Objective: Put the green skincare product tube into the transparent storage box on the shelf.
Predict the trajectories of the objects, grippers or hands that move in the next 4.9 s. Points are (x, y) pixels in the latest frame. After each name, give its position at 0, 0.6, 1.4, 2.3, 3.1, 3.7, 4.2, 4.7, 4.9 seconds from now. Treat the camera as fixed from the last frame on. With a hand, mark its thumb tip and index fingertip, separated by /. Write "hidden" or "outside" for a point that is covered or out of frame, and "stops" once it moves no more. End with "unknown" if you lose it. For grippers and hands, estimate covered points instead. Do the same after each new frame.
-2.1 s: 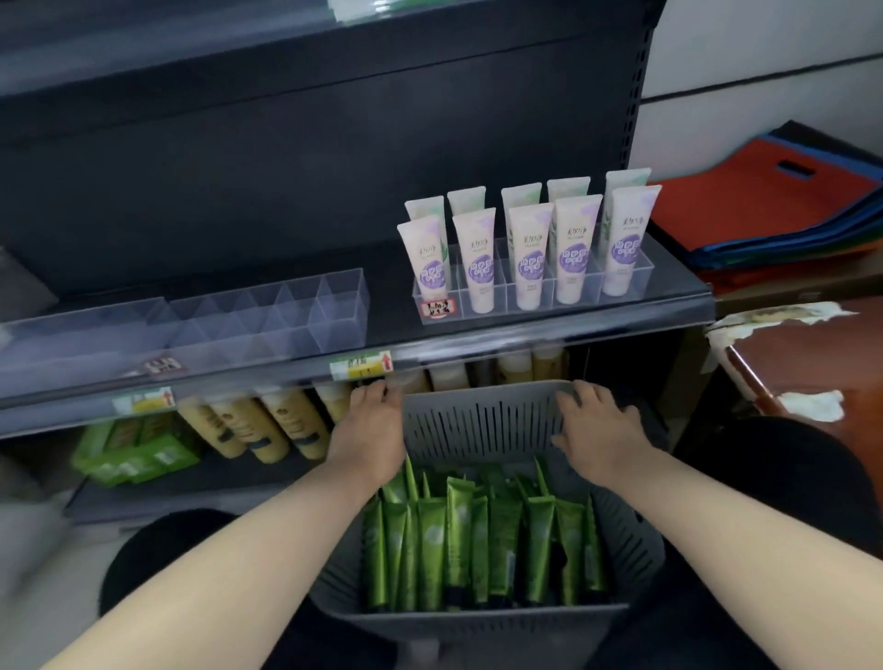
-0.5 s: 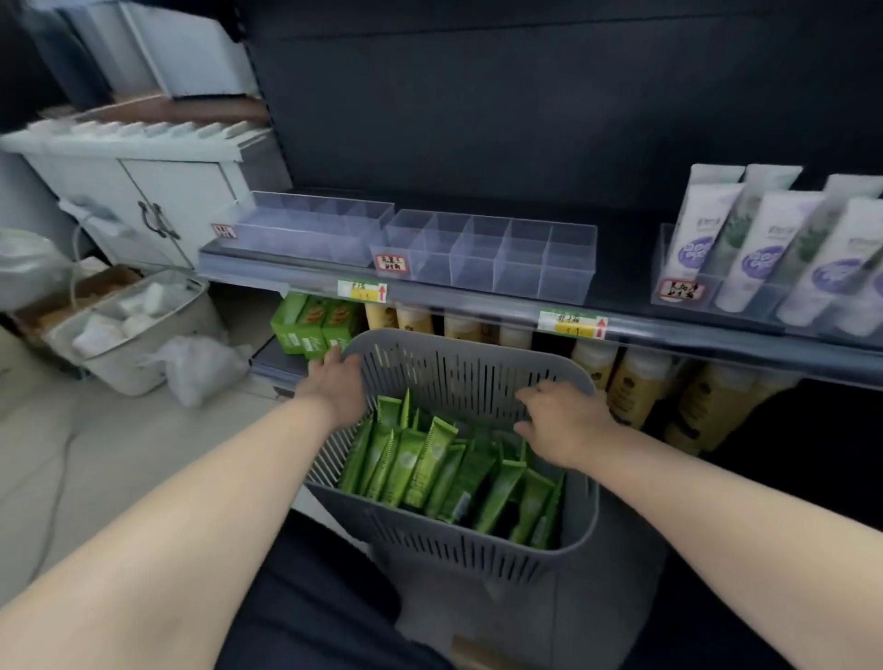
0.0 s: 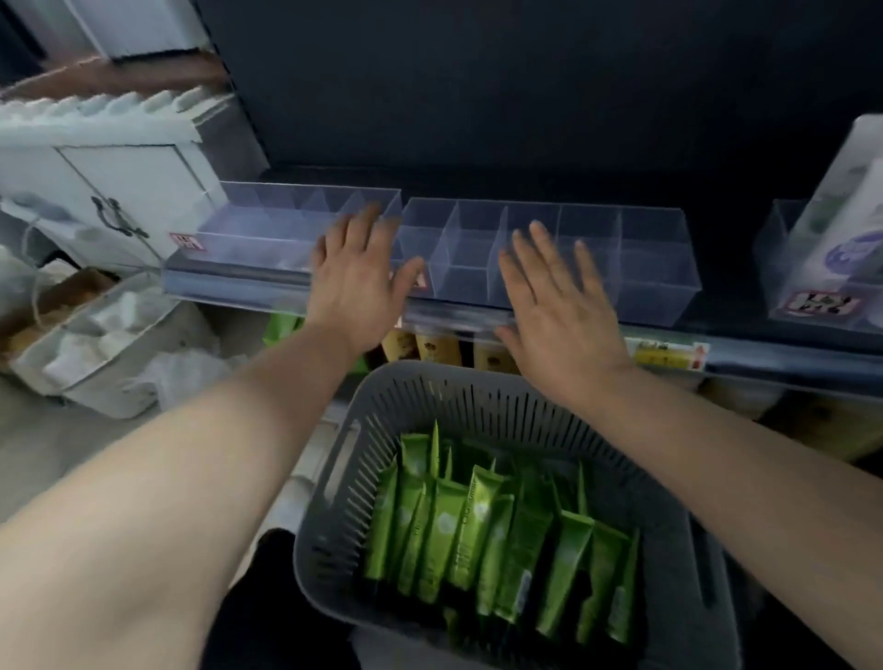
gray slotted plastic basket: (517, 532) (517, 532) (526, 532) (476, 506) (423, 478) stops
green skincare tube: (476, 528) (476, 528) (476, 528) (476, 528) (476, 528) (476, 528) (384, 499) (386, 458) (394, 398)
green skincare tube: (563, 573) (563, 573) (563, 573) (563, 573) (563, 573) (433, 537) (431, 504) (439, 461) (453, 421)
left hand: (416, 256)/(395, 215) (401, 252)/(394, 225) (384, 382)/(380, 377) (333, 392)/(338, 377) (360, 422)/(376, 406) (364, 444)/(383, 431) (385, 450)/(394, 426) (387, 404)/(393, 413) (383, 339)/(404, 341)
right hand: (501, 322)/(512, 245) (468, 305)/(484, 236) (480, 391)/(481, 344) (536, 483)/(568, 450) (462, 515)/(441, 459) (444, 497)/(435, 484) (428, 461)/(428, 462) (437, 417)/(438, 421) (449, 371)/(450, 377)

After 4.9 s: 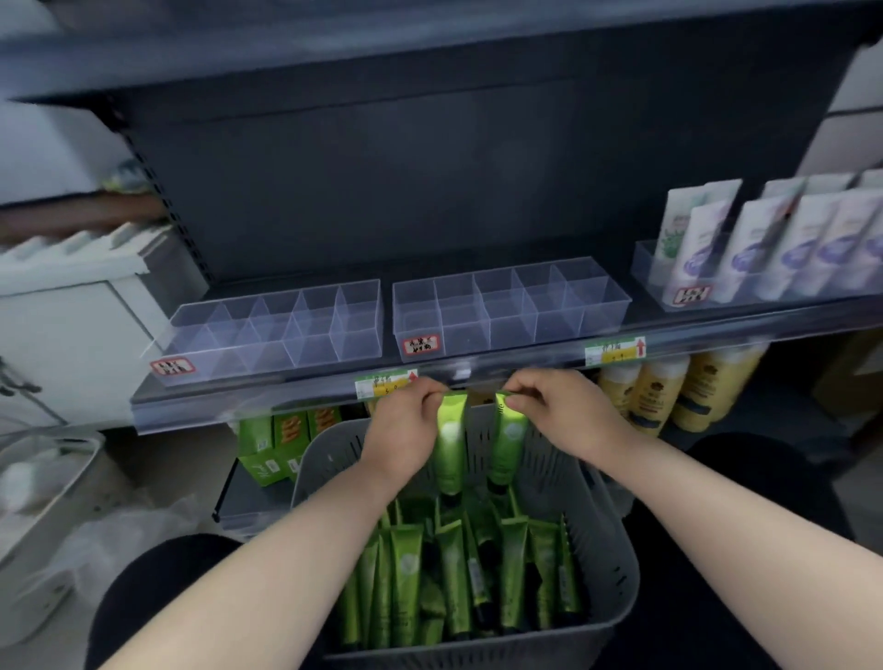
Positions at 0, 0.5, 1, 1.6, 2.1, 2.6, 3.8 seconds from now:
green skincare tube: (450, 442) (536, 248) (572, 201) (571, 245) stops
green skincare tube: (508, 442) (593, 242) (594, 240) (590, 257) (591, 252) (594, 241) (594, 241)
green skincare tube: (512, 573) (512, 573) (512, 573) (512, 573) (512, 573) (512, 573) (521, 538)
left hand: (434, 392)/(447, 391) (490, 215)/(515, 215) (542, 173)/(557, 175) (559, 202)/(570, 199) (544, 233)/(547, 219) (468, 418)/(475, 409) (435, 527)/(449, 505)
right hand: (505, 396)/(503, 402) (612, 190)/(601, 191) (606, 202)/(590, 204) (603, 228)/(590, 214) (606, 266)/(588, 247) (529, 455)/(506, 440) (516, 485)/(503, 484)

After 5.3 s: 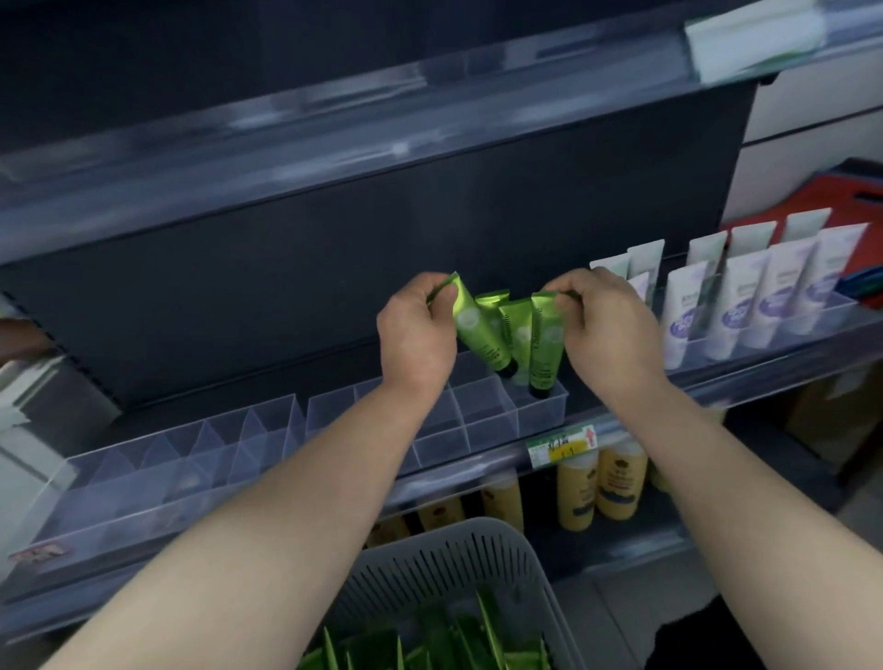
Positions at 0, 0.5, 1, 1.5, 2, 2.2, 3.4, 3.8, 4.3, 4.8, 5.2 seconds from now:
green skincare tube: (479, 327) (516, 361) (511, 358) (499, 371) stops
green skincare tube: (546, 343) (543, 375) (534, 372) (523, 383) stops
green skincare tube: outside outside outside outside outside outside outside outside (372, 442) (441, 324) (452, 344)
green skincare tube: hidden hidden hidden hidden hidden hidden outside (435, 657) (459, 419) (497, 372) (493, 373)
left hand: (447, 284)/(458, 280) (506, 306)/(516, 303) (485, 321)/(501, 298) (406, 485)/(428, 467) (323, 667)/(339, 638) (325, 667)/(340, 635) outside outside (329, 388)/(338, 395) (408, 280)/(418, 281) (441, 307)/(447, 301)
right hand: (569, 291)/(550, 286) (563, 344)/(539, 328) (557, 347)/(534, 319) (483, 486)/(447, 461) (459, 659)/(414, 631) outside/(419, 625) outside (408, 614)/(397, 610) (464, 367)/(449, 358) (507, 337)/(494, 328) (500, 344)/(488, 336)

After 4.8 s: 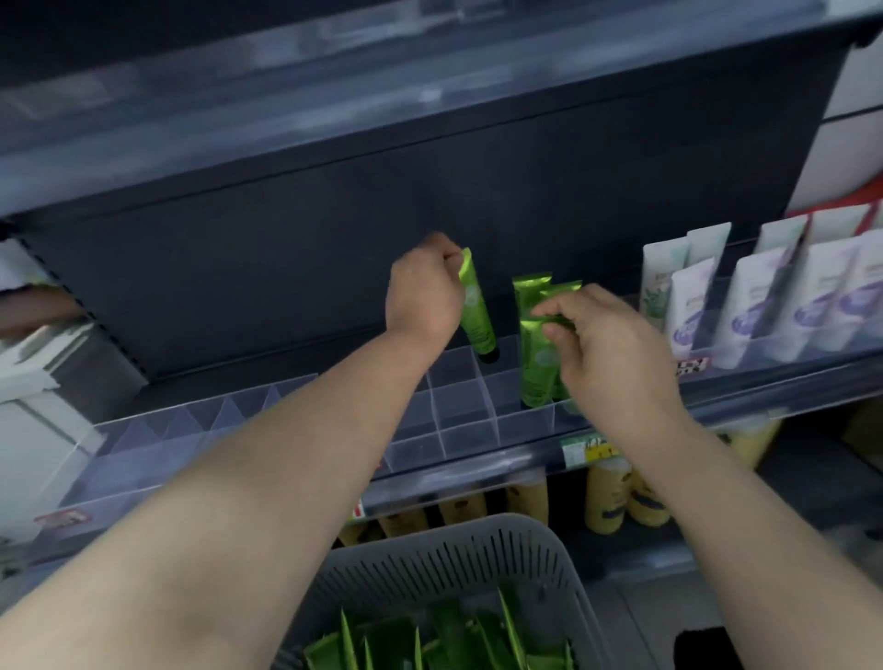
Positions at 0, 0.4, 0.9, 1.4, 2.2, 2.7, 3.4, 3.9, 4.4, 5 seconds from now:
green skincare tube: (476, 307) (484, 329) stops
green skincare tube: (538, 362) (533, 363) (497, 299) (500, 342) (504, 333) stops
left hand: (443, 257)/(453, 259) (475, 288)/(482, 282) (421, 309)/(433, 291) (409, 338)/(421, 308) (364, 645)/(373, 617) (379, 640)/(378, 616) (390, 651)/(396, 642) outside outside outside
right hand: (552, 324)/(538, 313) (543, 331)/(530, 321) (510, 255)/(487, 246) (512, 294)/(481, 288) (487, 619)/(454, 623) (501, 654)/(480, 597) outside/(474, 660) (458, 636)/(451, 628) (463, 629)/(454, 623) (446, 648)/(440, 635)

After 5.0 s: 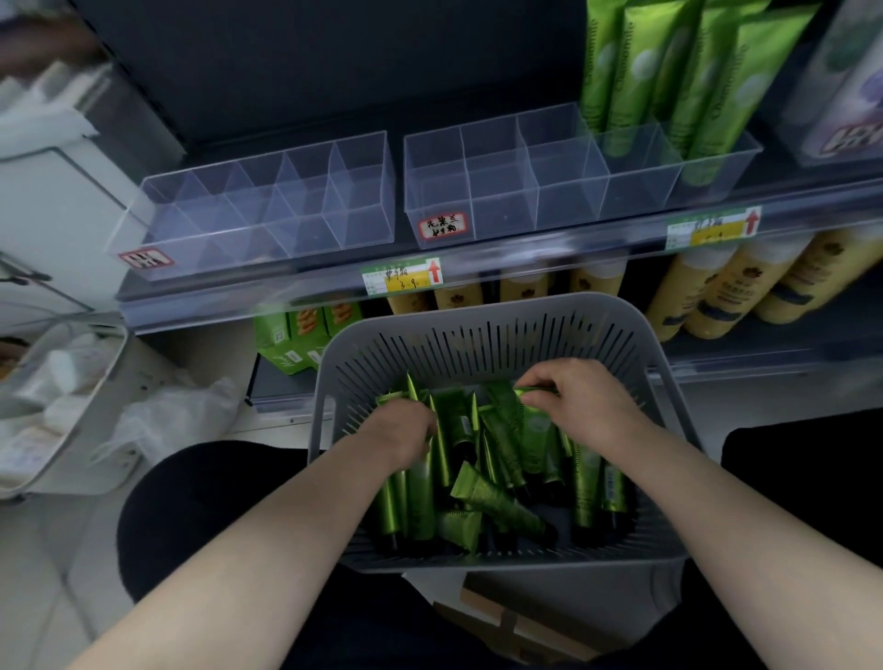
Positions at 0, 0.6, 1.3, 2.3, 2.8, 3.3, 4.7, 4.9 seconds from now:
green skincare tube: (419, 483) (487, 335) (638, 69) (623, 97) stops
green skincare tube: (534, 431) (566, 328) (778, 84) (666, 115) (657, 125) stops
green skincare tube: (498, 501) (498, 501) (498, 501) (498, 501) (498, 501) (498, 501) (498, 501) (526, 497)
left hand: (426, 438)/(435, 424) (476, 279)/(481, 273) outside (595, 46)/(609, 21) (498, 270)/(511, 238) (435, 398)/(445, 385) (460, 487)/(497, 460) (493, 491)/(516, 458)
right hand: (520, 394)/(513, 386) (561, 277)/(554, 268) outside (687, 57)/(656, 21) (595, 264)/(573, 252) (520, 409)/(516, 389) (527, 397)/(543, 392) (537, 399)/(549, 393)

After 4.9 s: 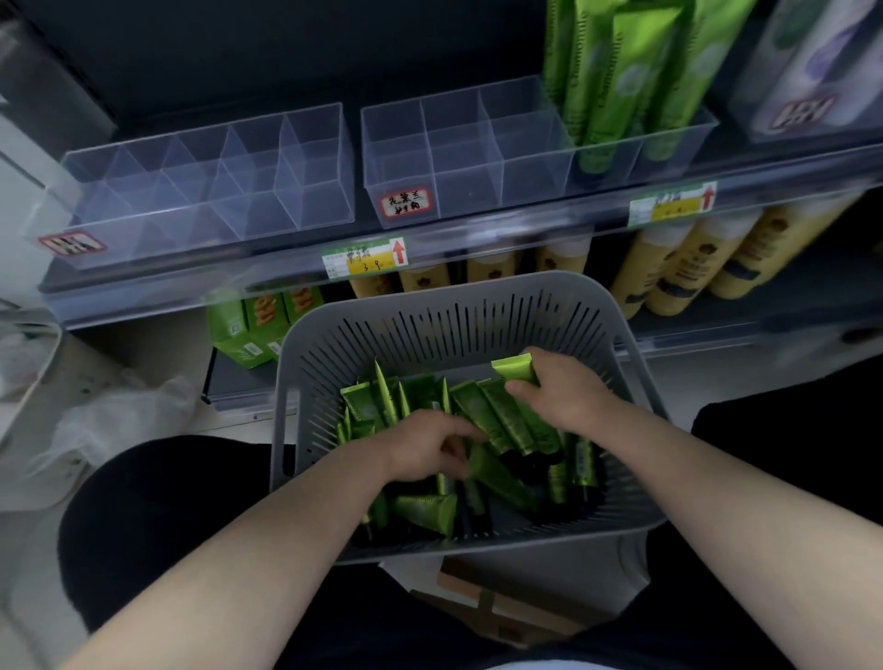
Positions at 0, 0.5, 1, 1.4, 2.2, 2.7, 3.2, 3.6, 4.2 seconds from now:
green skincare tube: (499, 478) (500, 462) (460, 266) (492, 0) (497, 54) (488, 60) stops
green skincare tube: (528, 403) (535, 402) (546, 272) (615, 94) (584, 50) (514, 53) (511, 75) stops
green skincare tube: (557, 477) (557, 477) (557, 477) (557, 477) (557, 477) (557, 477) (557, 477) (557, 477) (548, 455)
left hand: (467, 474)/(488, 440) (484, 421)/(478, 432) (414, 199)/(434, 203) outside outside (450, 27)/(479, 18) (425, 88)/(453, 76) (447, 305)/(465, 289) (431, 394)/(440, 379)
right hand: (507, 379)/(519, 373) (517, 376)/(520, 362) (553, 219)/(552, 211) outside outside outside outside (540, 311)/(512, 292) (559, 411)/(539, 405)

